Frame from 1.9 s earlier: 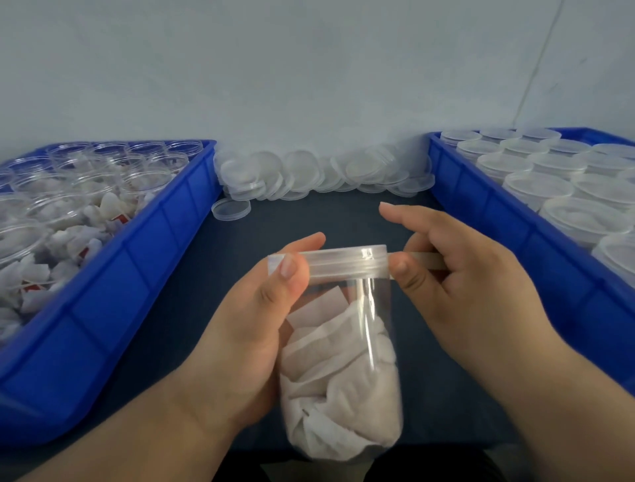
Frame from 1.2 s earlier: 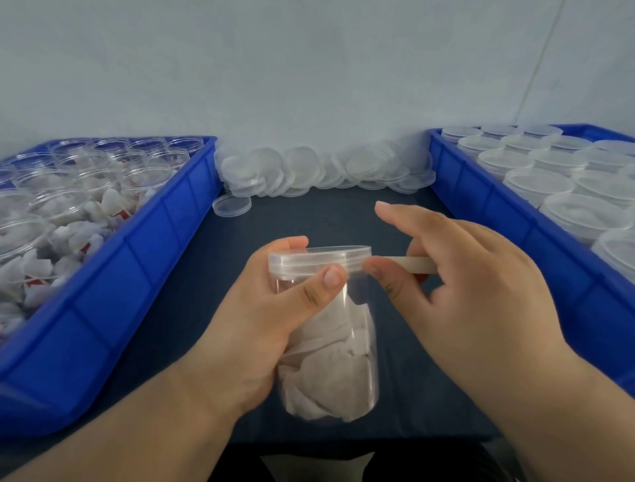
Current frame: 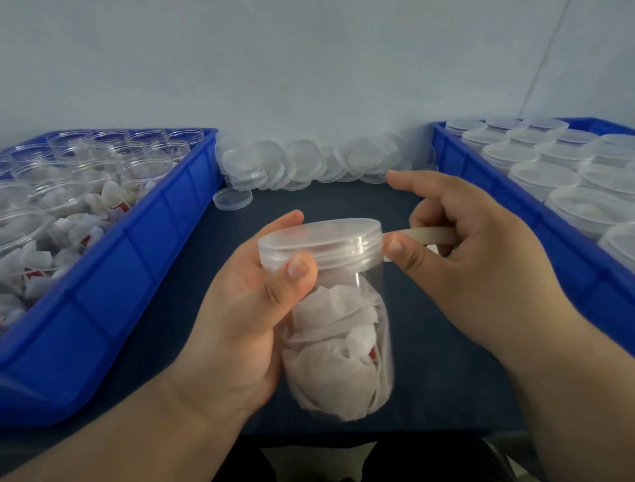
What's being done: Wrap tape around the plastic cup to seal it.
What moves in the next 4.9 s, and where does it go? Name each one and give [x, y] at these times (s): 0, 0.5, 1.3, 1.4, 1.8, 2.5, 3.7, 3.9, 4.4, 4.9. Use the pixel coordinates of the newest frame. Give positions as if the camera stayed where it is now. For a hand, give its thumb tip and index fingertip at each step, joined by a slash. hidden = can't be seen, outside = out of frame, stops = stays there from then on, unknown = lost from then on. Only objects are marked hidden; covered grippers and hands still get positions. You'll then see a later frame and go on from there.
clear plastic cup of tea bags: [332, 321] [326, 313] [327, 323] [328, 323] [335, 329] [327, 334] [333, 346] [336, 348] [327, 326] [326, 339]
roll of clear tape: [425, 238] [411, 262] [447, 253] [446, 251] [431, 248] [427, 272] [430, 260] [429, 265] [416, 279] [441, 261]
left hand: [327, 283]/[308, 219] [352, 292]/[286, 203] [338, 277]/[301, 221] [343, 282]/[305, 227] [343, 272]/[351, 241] [351, 296]/[311, 220] [329, 306]/[323, 242] [336, 312]/[331, 242] [359, 296]/[304, 214] [328, 282]/[313, 234]
right hand: [387, 235]/[389, 169] [369, 256]/[376, 201] [423, 248]/[413, 176] [410, 247]/[411, 179] [392, 244]/[389, 189] [369, 268]/[370, 212] [383, 247]/[382, 194] [384, 255]/[376, 195] [366, 274]/[367, 216] [405, 255]/[399, 194]

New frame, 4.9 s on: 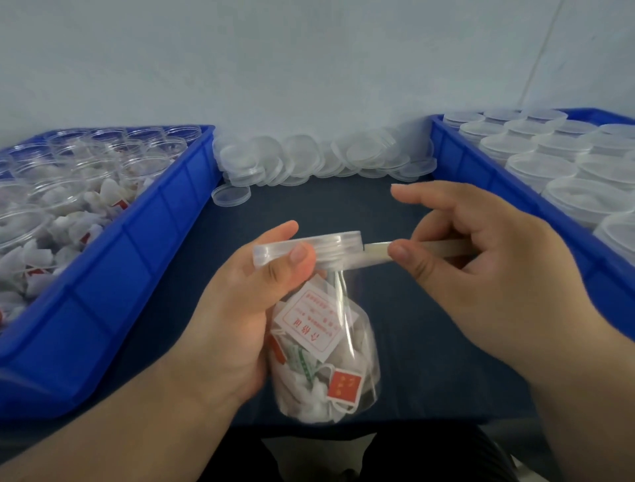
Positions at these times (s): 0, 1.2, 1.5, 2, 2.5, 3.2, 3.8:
clear plastic cup of tea bags: [319, 329] [335, 330] [327, 328] [313, 326] [308, 333] [366, 357] [282, 302]
roll of clear tape: [429, 249] [431, 252] [415, 266] [386, 290] [390, 282] [438, 215] [387, 291]
left hand: [318, 272]/[308, 227] [332, 303]/[310, 222] [347, 310]/[324, 224] [360, 332]/[299, 207] [341, 306]/[311, 258] [424, 407]/[382, 293] [259, 201]/[270, 227]
right hand: [395, 245]/[390, 185] [396, 242]/[397, 192] [382, 258]/[368, 210] [354, 297]/[348, 230] [371, 285]/[367, 277] [433, 196]/[429, 203] [357, 244]/[355, 213]

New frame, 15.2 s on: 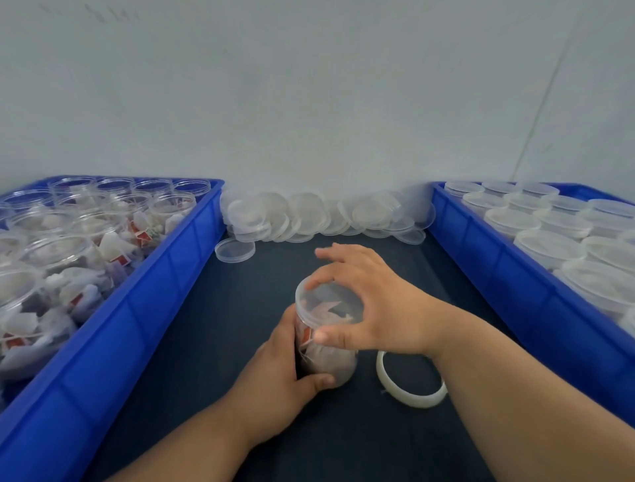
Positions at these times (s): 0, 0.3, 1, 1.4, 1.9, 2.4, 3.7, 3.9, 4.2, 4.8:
roll of clear tape: [412, 374] [412, 374] [412, 374] [412, 374] [412, 374] [412, 374] [399, 394] [407, 410] [400, 407] [410, 343]
clear plastic cup of tea bags: [327, 338] [329, 336] [330, 335] [330, 334] [329, 339] [312, 337] [328, 344] stops
translucent round plastic lid: [330, 301] [330, 300] [329, 301] [330, 301] [329, 304] [314, 315] [328, 313] stops
left hand: [332, 376]/[322, 302] [332, 375]/[319, 305] [331, 378]/[319, 300] [331, 377]/[321, 301] [337, 386]/[322, 307] [343, 381]/[325, 321] [364, 407]/[362, 396] [356, 431]/[354, 431] [351, 423]/[363, 405] [368, 359]/[307, 261]
right hand: [312, 336]/[304, 293] [327, 330]/[302, 303] [332, 341]/[317, 247] [316, 340]/[321, 242] [319, 350]/[311, 253] [274, 346]/[297, 273] [362, 447]/[386, 429] [360, 438]/[360, 357] [372, 426]/[353, 411] [378, 340]/[375, 348]

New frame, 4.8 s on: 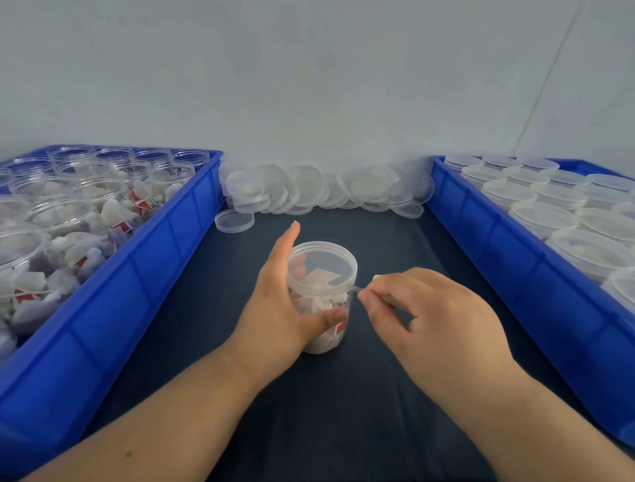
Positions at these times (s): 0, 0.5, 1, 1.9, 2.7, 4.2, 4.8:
roll of clear tape: [399, 298] [397, 306] [399, 321] [399, 338] [410, 329] [413, 348] [412, 353]
clear plastic cup of tea bags: [321, 300] [315, 341] [321, 349] [315, 365] [318, 380] [324, 397] [325, 396]
translucent round plastic lid: [321, 267] [316, 282] [322, 289] [318, 301] [321, 309] [330, 324] [332, 326]
left hand: [359, 314]/[302, 218] [350, 343]/[307, 266] [374, 362]/[316, 276] [348, 332]/[306, 277] [356, 352]/[313, 290] [344, 351]/[316, 298] [351, 371]/[321, 296]
right hand: [368, 291]/[365, 301] [369, 304]/[364, 320] [359, 313]/[365, 333] [371, 324]/[376, 351] [368, 329]/[356, 296] [394, 334]/[370, 275] [393, 346]/[373, 285]

